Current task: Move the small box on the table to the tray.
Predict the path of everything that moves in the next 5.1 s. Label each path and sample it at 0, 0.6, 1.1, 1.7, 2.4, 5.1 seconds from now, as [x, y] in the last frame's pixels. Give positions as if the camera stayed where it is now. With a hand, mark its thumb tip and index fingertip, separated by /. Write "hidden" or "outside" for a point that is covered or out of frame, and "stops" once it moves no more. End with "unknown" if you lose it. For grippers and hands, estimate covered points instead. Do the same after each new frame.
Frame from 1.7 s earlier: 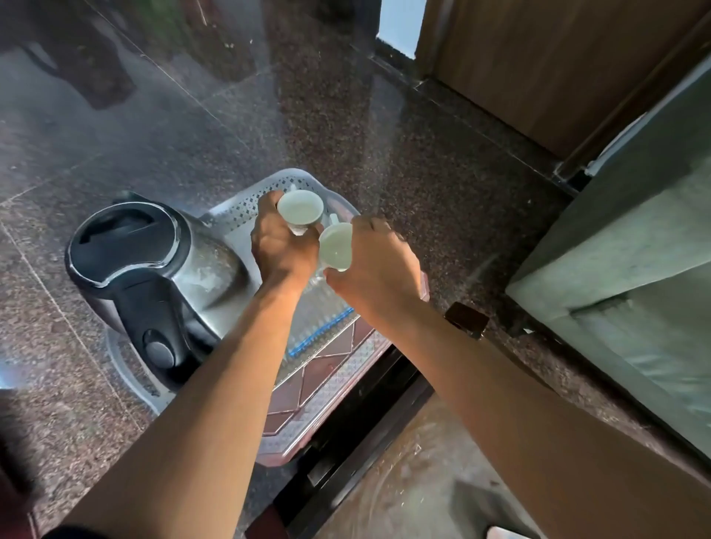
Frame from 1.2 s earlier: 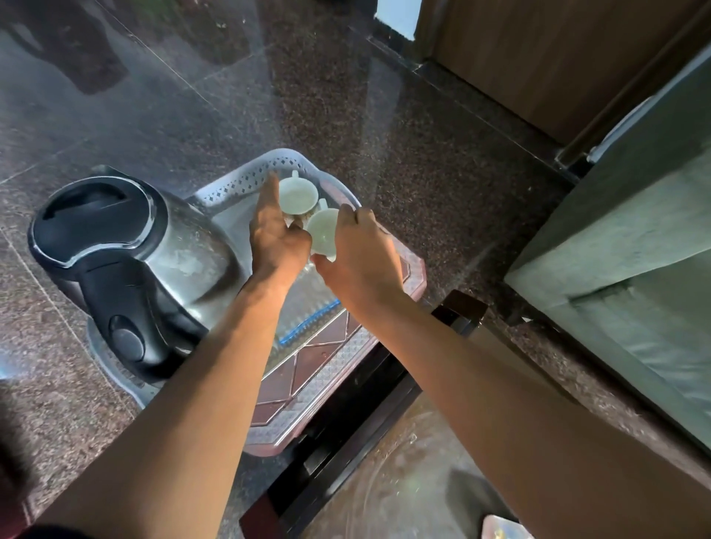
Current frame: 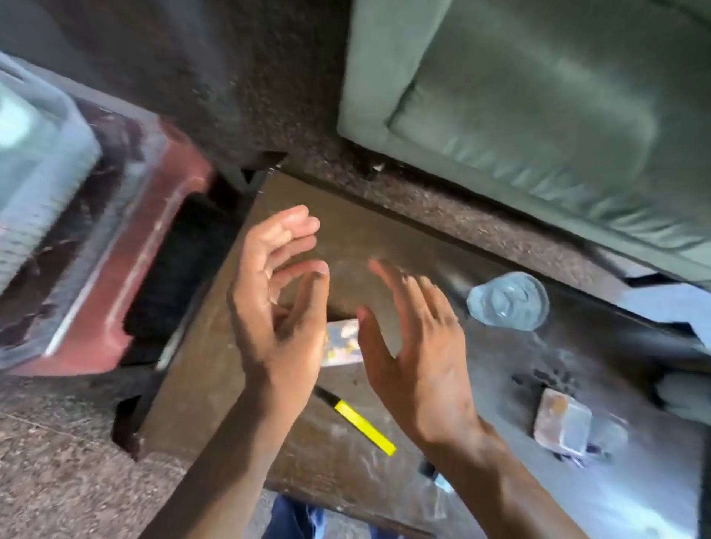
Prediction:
small pink-lidded box: [562, 422] [562, 422] [567, 411] [529, 356] [283, 304] outside
left hand: [314, 272]/[301, 220] [553, 409]/[559, 373] [576, 418]/[571, 377] [505, 360]/[480, 323] [286, 331]/[256, 295] outside
right hand: [366, 309]/[375, 264] [553, 413]/[571, 386] [552, 402]/[572, 384] [534, 354]/[522, 309] [348, 359]/[338, 309] outside

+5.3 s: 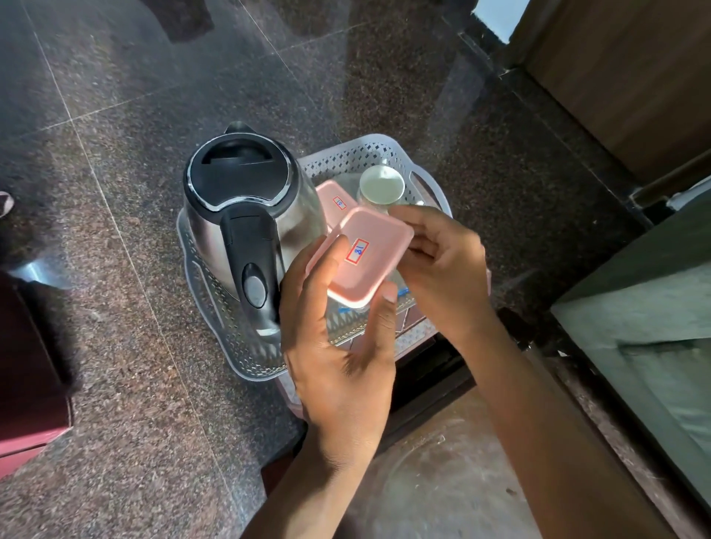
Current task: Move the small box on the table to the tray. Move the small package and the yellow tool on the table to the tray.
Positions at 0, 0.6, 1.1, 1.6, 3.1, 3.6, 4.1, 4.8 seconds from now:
small pink-lidded box: [362, 256] [376, 286] [370, 258] [357, 245] hidden hidden hidden hidden
left hand: [372, 293]/[330, 251] [376, 318]/[325, 265] [383, 347]/[358, 299] [382, 350]/[368, 311] outside outside outside outside
right hand: [404, 258]/[391, 218] [411, 304]/[408, 276] [372, 286]/[383, 261] [353, 270]/[379, 249] outside outside outside outside

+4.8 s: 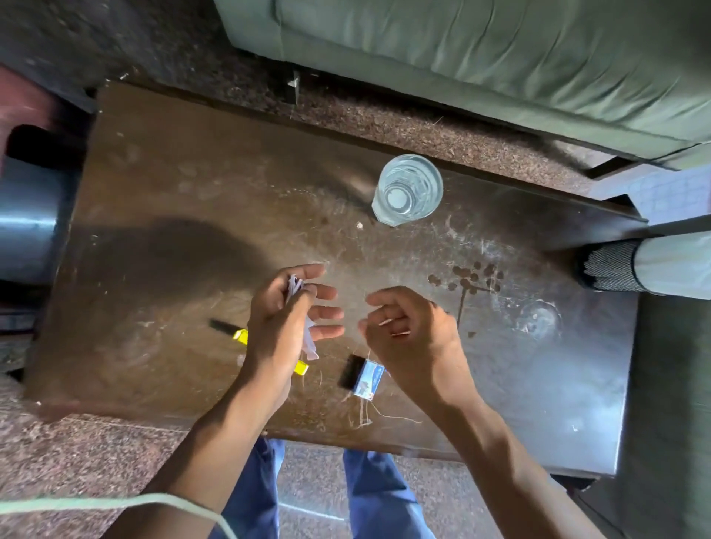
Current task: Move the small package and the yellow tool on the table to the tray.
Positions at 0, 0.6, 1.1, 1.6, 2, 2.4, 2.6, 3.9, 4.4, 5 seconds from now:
small lilac packet: [301, 315] [205, 301] outside outside outside outside outside hidden hidden outside
small blue matchbox: [368, 379] [361, 364] [104, 187] outside outside outside outside hidden hidden outside
yellow utility knife: [270, 351] [270, 351] [270, 351] [270, 351] [270, 351] [270, 351] [270, 351] [259, 344] [211, 306] outside
left hand: [306, 292]/[324, 275] [234, 286]/[236, 266] outside/[20, 173] outside outside outside outside [228, 364]/[196, 297] [188, 336]/[140, 274] outside
right hand: [366, 324]/[367, 305] [350, 366]/[365, 349] [103, 205]/[107, 175] outside outside outside outside [246, 347]/[252, 312] [198, 300]/[200, 293] outside

